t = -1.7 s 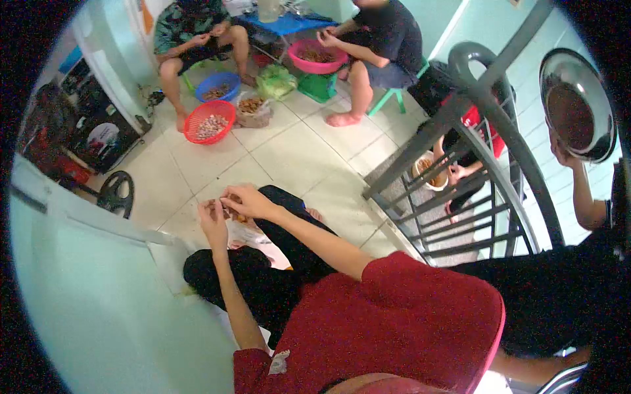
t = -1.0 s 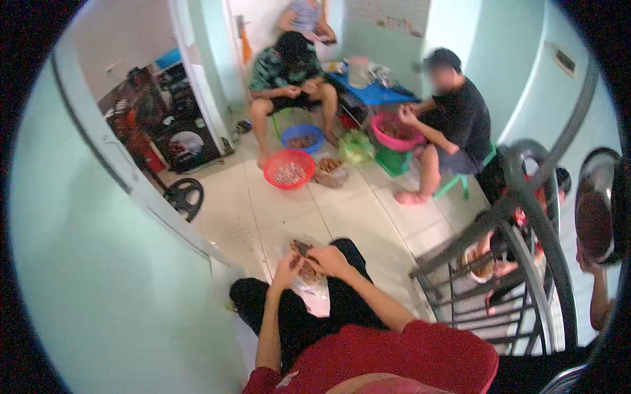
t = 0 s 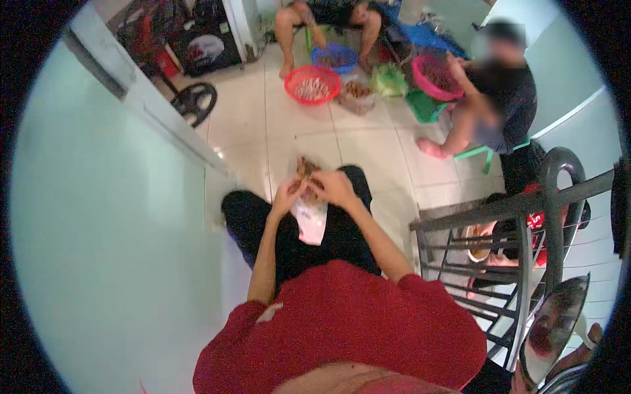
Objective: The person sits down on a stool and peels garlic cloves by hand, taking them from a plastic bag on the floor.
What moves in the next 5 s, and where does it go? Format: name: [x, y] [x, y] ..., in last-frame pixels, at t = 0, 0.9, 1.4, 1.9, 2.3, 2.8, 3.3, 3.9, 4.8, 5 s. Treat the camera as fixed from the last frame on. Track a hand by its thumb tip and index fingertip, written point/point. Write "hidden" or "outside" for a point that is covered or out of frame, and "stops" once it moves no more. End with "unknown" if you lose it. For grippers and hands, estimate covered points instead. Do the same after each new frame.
garlic clove: [307, 178] [306, 176] [304, 179] [306, 179] [308, 174] [304, 172] [300, 176] [283, 171] [294, 171] [294, 173]
left hand: [305, 185]/[305, 182] [303, 181]/[304, 177] [304, 183]/[305, 179] [304, 183]/[304, 181] [305, 182]/[304, 175] [305, 184]/[299, 169] [301, 182]/[297, 170] [286, 173]/[285, 164] [293, 174]/[287, 165] [292, 174]/[289, 165]
right hand: [310, 185]/[314, 180] [307, 182]/[313, 178] [307, 185]/[313, 180] [309, 187]/[313, 181] [309, 178]/[317, 177] [309, 175]/[311, 172] [315, 167]/[315, 167] [308, 166]/[310, 166] [297, 175]/[297, 167] [299, 172]/[298, 169]

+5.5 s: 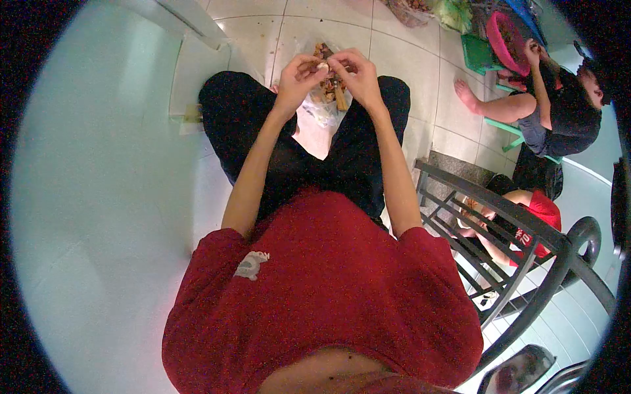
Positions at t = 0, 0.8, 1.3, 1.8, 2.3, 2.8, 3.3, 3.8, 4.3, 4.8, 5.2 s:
garlic clove: [323, 66] [310, 56] [324, 63] [328, 68] [331, 68] [324, 70] [322, 78] [326, 75] [325, 80] [330, 82] [332, 74]
left hand: [325, 71]/[321, 60] [308, 57]/[314, 51] [323, 69]/[321, 57] [326, 74]/[324, 61] [327, 74]/[324, 60] [325, 78]/[321, 64] [321, 84]/[318, 75] [323, 82]/[322, 72] [325, 84]/[319, 85] [327, 86]/[324, 87] [322, 80]/[324, 74]
right hand: [331, 62]/[331, 59] [328, 57]/[332, 50] [334, 68]/[334, 62] [337, 74]/[336, 67] [337, 74]/[338, 69] [336, 75]/[337, 70] [333, 84]/[333, 78] [335, 85]/[339, 80] [335, 90]/[335, 85] [337, 94]/[342, 90] [334, 85]/[336, 79]

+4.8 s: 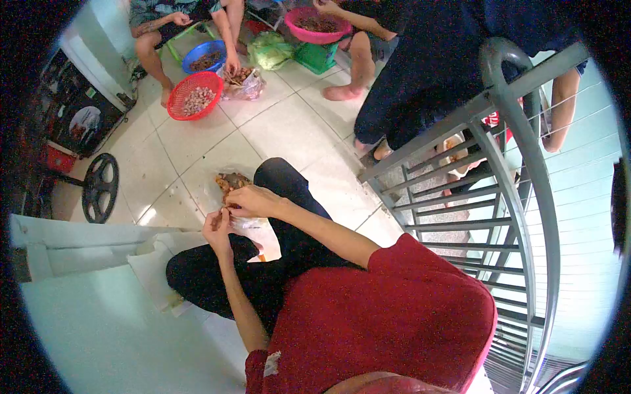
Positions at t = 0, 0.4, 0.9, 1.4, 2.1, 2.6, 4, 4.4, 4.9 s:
garlic clove: [224, 208] [220, 202] [210, 209] [215, 208] [217, 208] [216, 209] [214, 206] [219, 207] [219, 210]
left hand: [226, 210]/[225, 213] [219, 211]/[219, 204] [212, 213]/[208, 204] [215, 212]/[213, 203] [216, 212]/[214, 204] [216, 210]/[214, 204] [215, 211]/[206, 201] [220, 211]/[208, 200] [222, 212]/[208, 202]
right hand: [232, 212]/[233, 205] [225, 208]/[225, 202] [219, 211]/[216, 202] [221, 207]/[220, 200] [223, 208]/[222, 202] [223, 210]/[222, 204] [219, 205]/[217, 195] [220, 201]/[221, 198] [221, 200]/[221, 198]

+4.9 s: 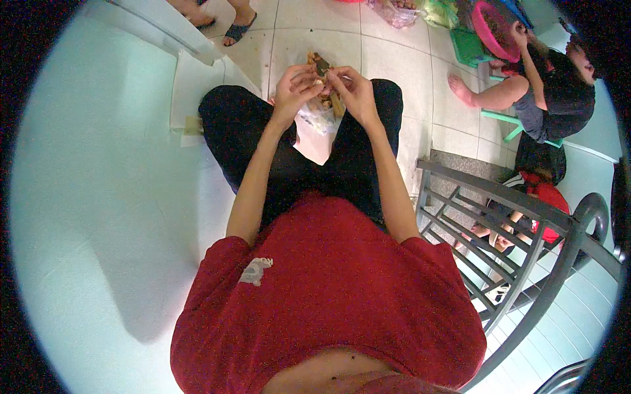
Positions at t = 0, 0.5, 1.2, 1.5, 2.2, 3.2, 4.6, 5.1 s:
garlic clove: [318, 82] [321, 78] [319, 77] [320, 79] [318, 78] [305, 73] [312, 69] [316, 74]
left hand: [321, 85]/[313, 67] [320, 83]/[312, 62] [320, 81]/[316, 58] [321, 82]/[316, 62] [318, 82]/[318, 80] [309, 78]/[302, 72] [310, 73]/[307, 69] [312, 78]/[310, 73]
right hand: [330, 75]/[330, 74] [335, 74]/[338, 72] [326, 83]/[326, 76] [329, 84]/[328, 77] [331, 89]/[321, 75] [330, 88]/[324, 74] [326, 66]/[320, 65] [322, 76]/[322, 71]

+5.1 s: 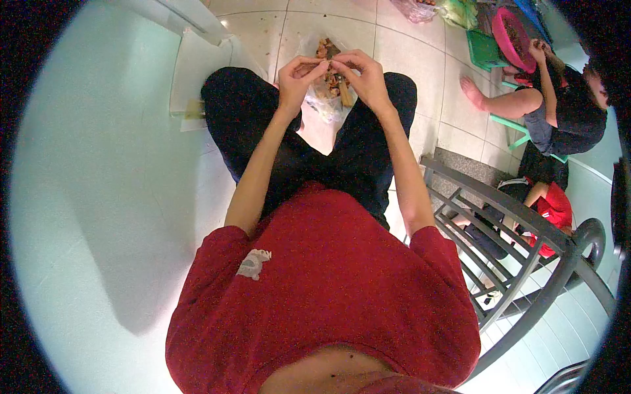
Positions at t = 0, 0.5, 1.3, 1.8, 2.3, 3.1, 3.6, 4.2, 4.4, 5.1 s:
garlic clove: [328, 62] [324, 60] [299, 54] [297, 56] [299, 57] [330, 61] hidden hidden hidden hidden
garlic clove: hidden hidden hidden hidden hidden hidden hidden [324, 80] [323, 83] [313, 76]
left hand: [325, 65]/[322, 60] [322, 64]/[322, 55] [301, 55]/[304, 47] [298, 55]/[301, 48] [303, 59]/[302, 54] [321, 76]/[307, 64] [307, 65]/[300, 61] [325, 79]/[321, 80] [325, 84]/[316, 79] [309, 74]/[305, 69]
right hand: [335, 65]/[335, 59] [339, 60]/[338, 57] [336, 52]/[342, 52] [337, 56]/[343, 53] [356, 51]/[350, 43] [331, 61]/[333, 66] outside [327, 87]/[324, 71] [330, 90]/[324, 73] [324, 82]/[325, 76]

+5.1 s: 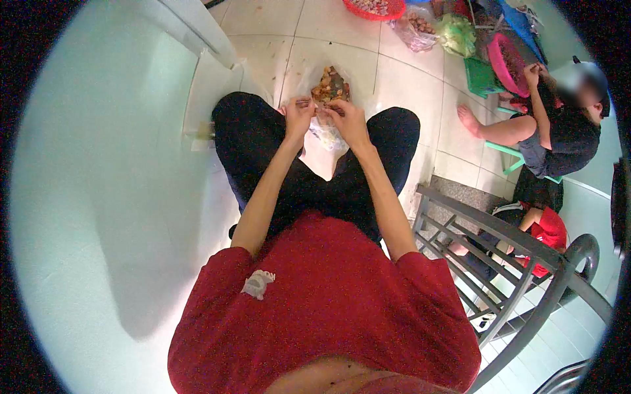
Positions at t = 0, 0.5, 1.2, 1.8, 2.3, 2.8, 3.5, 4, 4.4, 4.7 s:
garlic clove: [317, 104] [315, 99] [321, 82] hidden hidden hidden hidden hidden hidden hidden
garlic clove: hidden hidden hidden [371, 84] [332, 95] [337, 102] [340, 102] stops
left hand: [313, 102]/[309, 97] [313, 101]/[314, 95] [320, 76]/[323, 79] [371, 11]/[353, 3] [335, 111]/[334, 94] [336, 108]/[335, 101] [339, 108]/[339, 99] [340, 107]/[338, 98] [341, 109]/[337, 101] [341, 109]/[335, 103]
right hand: [327, 111]/[328, 105] [338, 97]/[338, 93] [359, 92]/[354, 89] [371, 83]/[369, 81] [333, 97]/[336, 91] [339, 105]/[341, 100] [342, 103]/[346, 99] stops

